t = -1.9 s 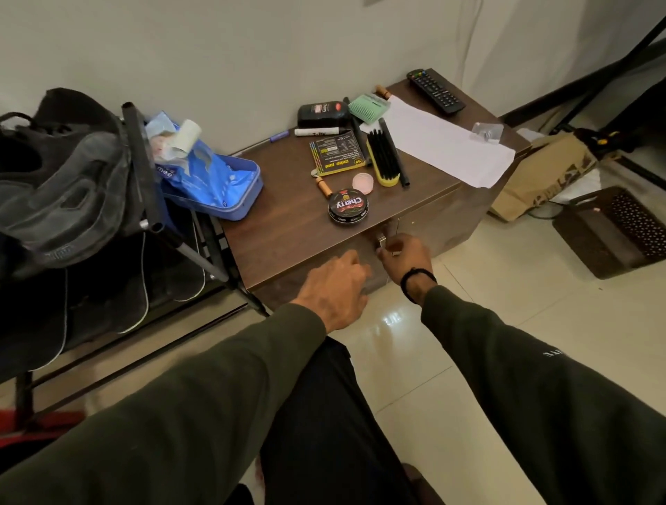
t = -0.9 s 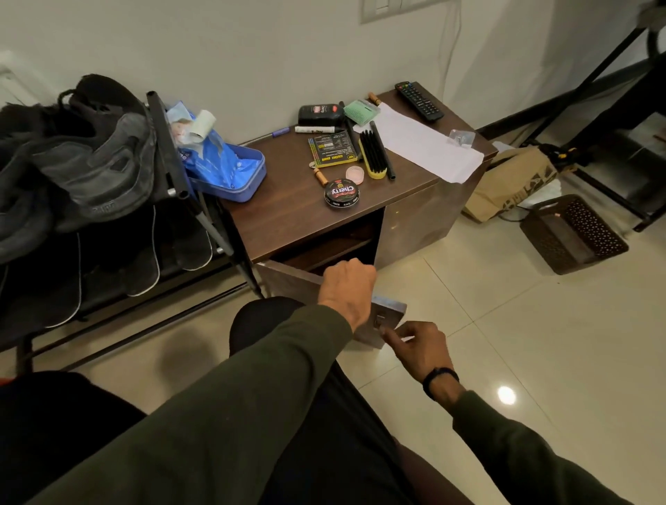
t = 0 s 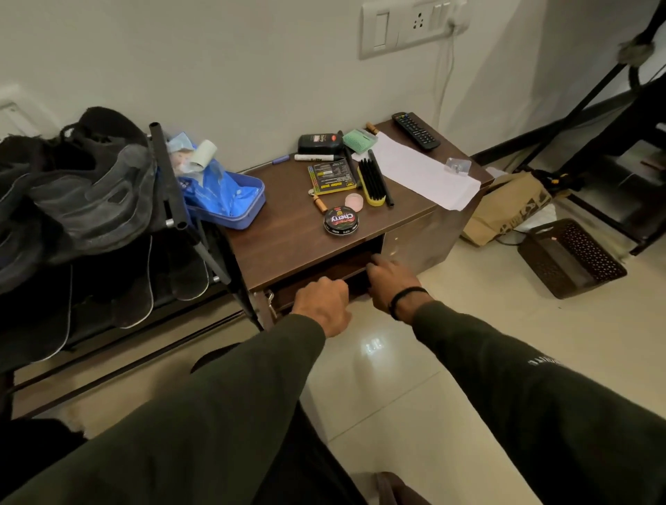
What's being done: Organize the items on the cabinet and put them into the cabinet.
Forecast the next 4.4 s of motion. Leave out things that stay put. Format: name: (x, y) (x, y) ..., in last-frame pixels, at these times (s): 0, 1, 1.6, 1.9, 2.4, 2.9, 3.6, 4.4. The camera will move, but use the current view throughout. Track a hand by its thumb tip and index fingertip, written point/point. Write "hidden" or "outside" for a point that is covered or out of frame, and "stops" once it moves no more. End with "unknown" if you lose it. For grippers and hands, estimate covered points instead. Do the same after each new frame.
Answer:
plain brown cabinet door: (429, 237) (473, 265) (514, 253) (516, 246) stops
round Cherry shoe polish tin: (340, 221) (340, 221) (340, 221) (340, 221) (344, 218) (346, 217) (351, 211) (340, 302)
white sheet of paper: (421, 172) (421, 172) (421, 172) (421, 172) (423, 169) (423, 163) (466, 113) (453, 288)
left hand: (351, 312)/(344, 299) (385, 309)/(378, 279) (363, 272)/(356, 257) (344, 234)/(331, 225) (360, 228)/(333, 191) (361, 229)/(341, 189) (366, 227)/(342, 174) (349, 313)/(336, 300)
right hand: (370, 289)/(367, 276) (481, 336)/(483, 324) (543, 242)/(568, 240) (492, 210)/(506, 202) (450, 203)/(459, 204) (456, 183)/(470, 178) (503, 137)/(520, 120) (488, 348)/(490, 339)

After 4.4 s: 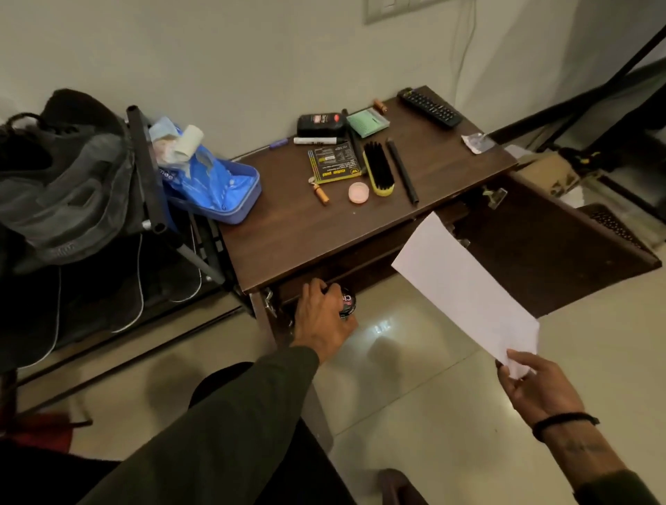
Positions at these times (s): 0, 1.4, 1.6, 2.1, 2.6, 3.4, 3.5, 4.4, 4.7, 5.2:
round Cherry shoe polish tin: (342, 302) hidden hidden hidden hidden (306, 276) (306, 276) (306, 276) (306, 276) hidden
white sheet of paper: (468, 292) hidden (342, 266) stops
yellow shoe brush with black bristles: (378, 168) (378, 168) (380, 165) (381, 171) (387, 183) (441, 245) (421, 247) (405, 230) stops
thick black stick: (403, 172) (403, 172) (403, 172) hidden hidden (452, 231) (429, 230) (456, 226) hidden hidden
small round pink container: (358, 193) (358, 193) (358, 193) (362, 191) (363, 189) (385, 266) (378, 258) hidden hidden hidden
left hand: (352, 315)/(338, 300) (373, 212)/(366, 214) (370, 195)/(355, 178) (363, 194)/(352, 190) (367, 196)/(352, 185) (393, 271)/(389, 261) (385, 262)/(380, 255) (413, 270)/(406, 268) (349, 180)/(340, 166) (330, 164)/(312, 166)
right hand: (505, 355)/(507, 346) (412, 188)/(427, 185) (378, 186)/(404, 167) (384, 189)/(400, 181) (383, 208)/(403, 192) (434, 263)/(452, 257) (414, 260)/(431, 252) (476, 221)/(468, 213) (409, 173)/(412, 171) (350, 168)/(354, 166)

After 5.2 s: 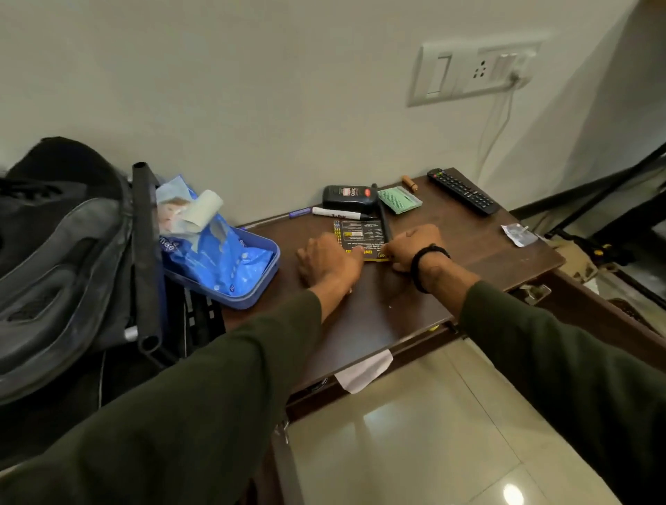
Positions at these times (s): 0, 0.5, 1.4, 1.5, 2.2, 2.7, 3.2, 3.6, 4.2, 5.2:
flat black and yellow box: (361, 237) (369, 223) (486, 309) (484, 306) (469, 304) stops
slim black stick: (383, 219) (410, 245) (511, 314) hidden hidden hidden hidden hidden hidden hidden
black shoe shine sponge case: (349, 197) (349, 197) (349, 197) (349, 197) (349, 197) (350, 198) (352, 208) (379, 215) (414, 204) (365, 368)
white marker with black cap: (339, 213) (339, 213) (339, 213) (339, 213) (339, 213) (342, 213) (339, 220) (358, 216) (380, 210) hidden
blue ballpoint pen: (279, 218) (279, 218) (279, 218) (279, 218) (279, 218) (279, 218) (257, 225) (290, 225) (322, 220) (328, 227)
left hand: (361, 245)/(338, 243) (348, 215)/(335, 209) (477, 324)/(478, 313) (477, 317)/(488, 316) (442, 273)/(444, 272) (327, 218)/(318, 203) (310, 222)/(307, 202) (299, 218)/(292, 209) (385, 210)/(388, 219) unknown
right hand: (383, 250)/(388, 249) (429, 280)/(426, 275) (521, 333)/(527, 329) (513, 317)/(516, 317) (521, 285)/(522, 278) (355, 221)/(356, 177) (348, 230)/(361, 198) (367, 238)/(388, 213) (397, 219)/(426, 208) unknown

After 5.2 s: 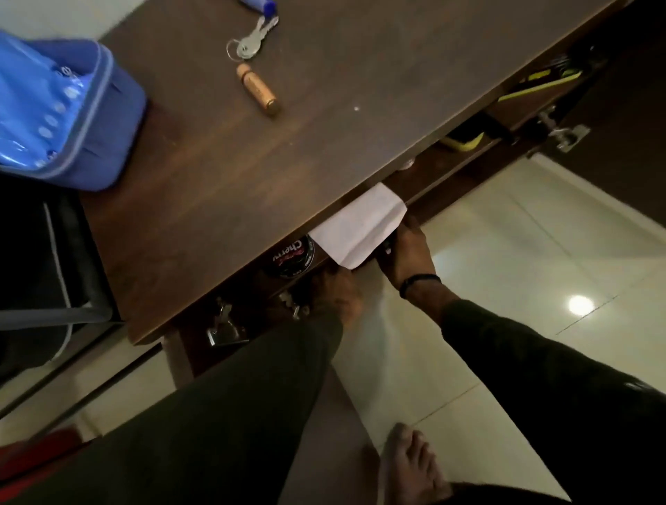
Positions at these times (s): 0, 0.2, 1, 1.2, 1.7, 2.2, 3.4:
black shoe shine sponge case: (380, 230) (381, 255) hidden hidden hidden hidden hidden
copper AA battery: (258, 89) (258, 89) (371, 159) (412, 184) (552, 271) hidden hidden
green comb in clear packet: outside outside outside outside (579, 23) (439, 221) hidden

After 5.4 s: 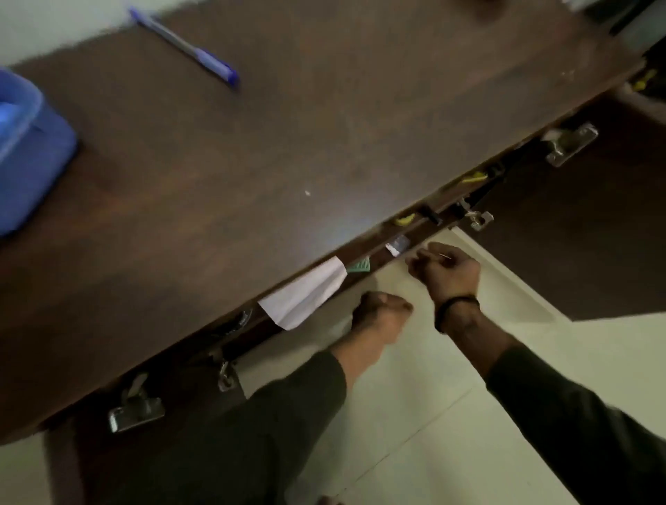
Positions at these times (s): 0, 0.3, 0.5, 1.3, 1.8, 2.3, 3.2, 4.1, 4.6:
blue ballpoint pen: (184, 47) (184, 47) (184, 47) (462, 385) (341, 309) hidden hidden hidden hidden
black remote control: outside outside outside (616, 232) (432, 255) hidden hidden hidden hidden
left hand: (409, 307)/(405, 302) (508, 223)/(446, 244) outside/(229, 12) (461, 413)/(455, 433) (339, 300)/(347, 317) (317, 311)/(321, 313) (366, 118)/(369, 111) (370, 348)/(359, 331) (371, 363)/(364, 336)
right hand: (421, 257)/(423, 248) (540, 119)/(534, 127) outside (607, 284)/(639, 243) (423, 271)/(443, 260) (426, 213)/(432, 213) outside (396, 246)/(400, 243) (407, 276)/(405, 258)

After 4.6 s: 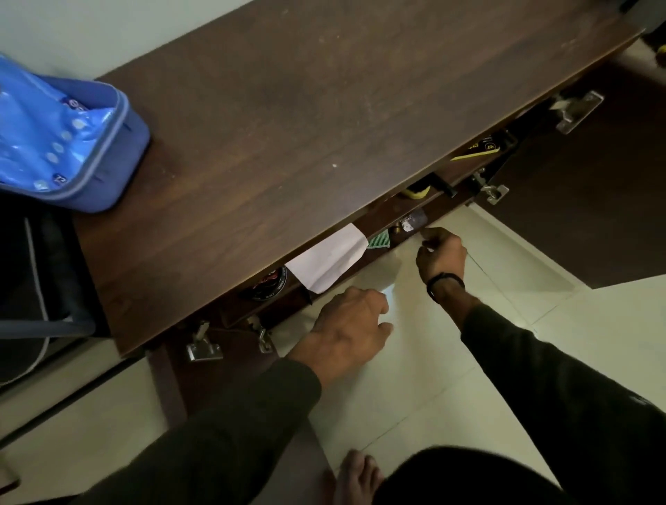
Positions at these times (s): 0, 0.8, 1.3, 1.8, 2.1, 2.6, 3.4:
brown cabinet door with metal latch: (234, 396) (253, 480) (285, 365) (332, 309) (299, 275) (318, 279) (318, 279)
plain brown cabinet door: (583, 182) outside (620, 223) (523, 202) (495, 174) (491, 165) (491, 165)
blue plastic tub with wipes pack: (65, 141) (65, 141) (65, 141) (65, 141) (65, 141) (65, 141) (124, 95)
left hand: (394, 322)/(387, 301) outside (413, 457)/(408, 405) (397, 300)/(386, 276) (355, 246)/(339, 148) (302, 194)/(229, 106) (159, 243)/(61, 126)
right hand: (425, 251)/(423, 235) outside outside (494, 257)/(523, 258) (438, 209)/(435, 214) (405, 125)/(394, 140) (96, 142)/(125, 137)

